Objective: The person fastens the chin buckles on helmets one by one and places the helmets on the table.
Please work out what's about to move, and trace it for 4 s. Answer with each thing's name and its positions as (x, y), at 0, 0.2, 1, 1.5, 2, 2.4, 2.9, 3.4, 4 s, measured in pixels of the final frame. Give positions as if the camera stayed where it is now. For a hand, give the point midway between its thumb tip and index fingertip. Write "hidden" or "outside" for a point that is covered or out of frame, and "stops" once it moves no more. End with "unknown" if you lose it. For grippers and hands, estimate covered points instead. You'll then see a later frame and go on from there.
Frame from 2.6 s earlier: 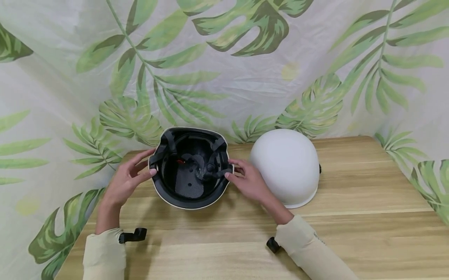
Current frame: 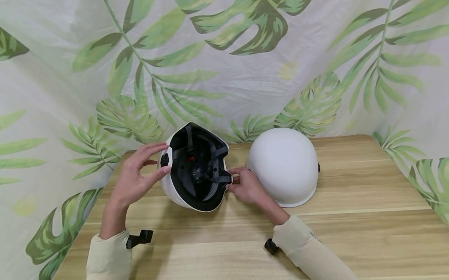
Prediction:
right hand: (218, 178) (218, 177) (214, 181) (213, 183) (211, 168) (190, 152) (169, 146) (167, 150) (170, 148)

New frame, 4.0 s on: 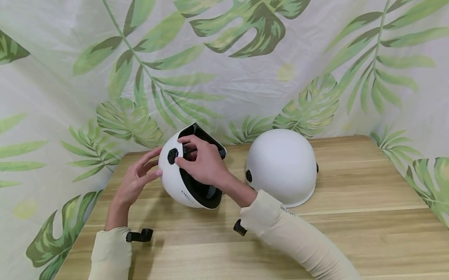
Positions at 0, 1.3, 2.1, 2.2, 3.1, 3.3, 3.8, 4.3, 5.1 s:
white helmet with black lining: (192, 166) (188, 160) (193, 159) (195, 159) (203, 160) (203, 160) (203, 161) (198, 166) (202, 167)
left hand: (155, 159) (157, 155) (159, 156) (160, 156) (166, 156) (167, 155) (168, 156) (163, 159) (169, 160)
right hand: (171, 150) (195, 140) (210, 140) (212, 140) (227, 147) (228, 149) (228, 152) (221, 161) (217, 162)

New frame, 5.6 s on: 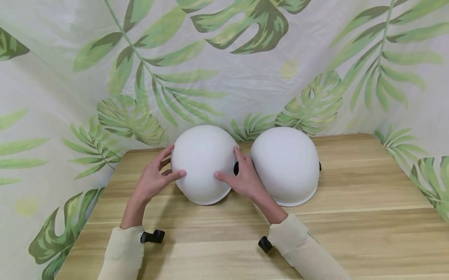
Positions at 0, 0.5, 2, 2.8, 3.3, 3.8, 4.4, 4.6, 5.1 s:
left hand: (172, 158) (175, 159) (167, 160) (167, 159) (169, 151) (194, 142) (233, 139) (239, 142) (243, 150)
right hand: (218, 158) (222, 159) (215, 164) (209, 159) (225, 154) (263, 143) (284, 141) (289, 142) (292, 146)

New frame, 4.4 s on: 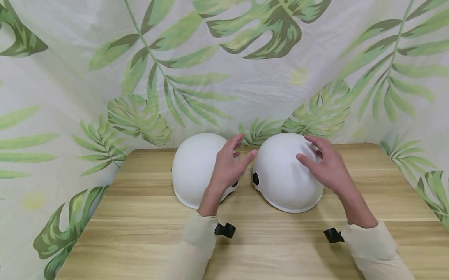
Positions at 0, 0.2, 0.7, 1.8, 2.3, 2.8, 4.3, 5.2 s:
left hand: (241, 143) (247, 146) (250, 153) (256, 162) (256, 162) (257, 161) (257, 154) (254, 149)
right hand: (292, 147) (297, 148) (299, 151) (301, 154) (301, 154) (302, 153) (309, 149) (311, 148)

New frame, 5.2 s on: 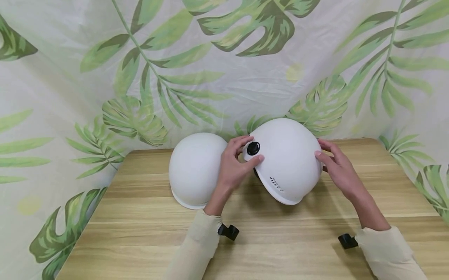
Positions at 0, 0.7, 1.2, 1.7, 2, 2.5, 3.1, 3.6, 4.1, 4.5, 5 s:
white helmet with black lining: (285, 161) (286, 160) (286, 160) (284, 159) (285, 159) (283, 159) (285, 158) (278, 160) (283, 158) (290, 157) (297, 159)
left hand: (250, 148) (246, 143) (245, 141) (246, 137) (248, 138) (252, 138) (256, 139) (273, 151) (263, 147) (245, 144) (247, 152)
right hand: (307, 145) (307, 147) (306, 148) (305, 150) (306, 150) (302, 151) (303, 147) (298, 149) (305, 147) (317, 145) (322, 147)

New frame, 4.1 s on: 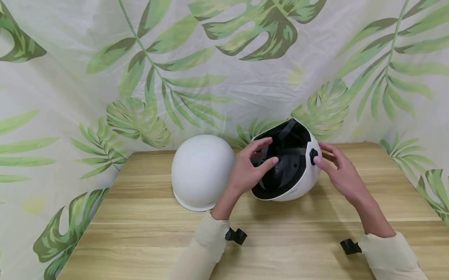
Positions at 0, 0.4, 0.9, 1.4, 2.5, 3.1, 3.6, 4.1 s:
white helmet with black lining: (285, 160) (292, 159) (299, 161) (300, 164) (302, 169) (300, 168) stops
left hand: (265, 149) (248, 146) (250, 154) (252, 157) (256, 170) (253, 166) (246, 162) (242, 147)
right hand: (307, 150) (319, 147) (324, 150) (322, 150) (320, 152) (321, 151) (309, 153) (284, 166)

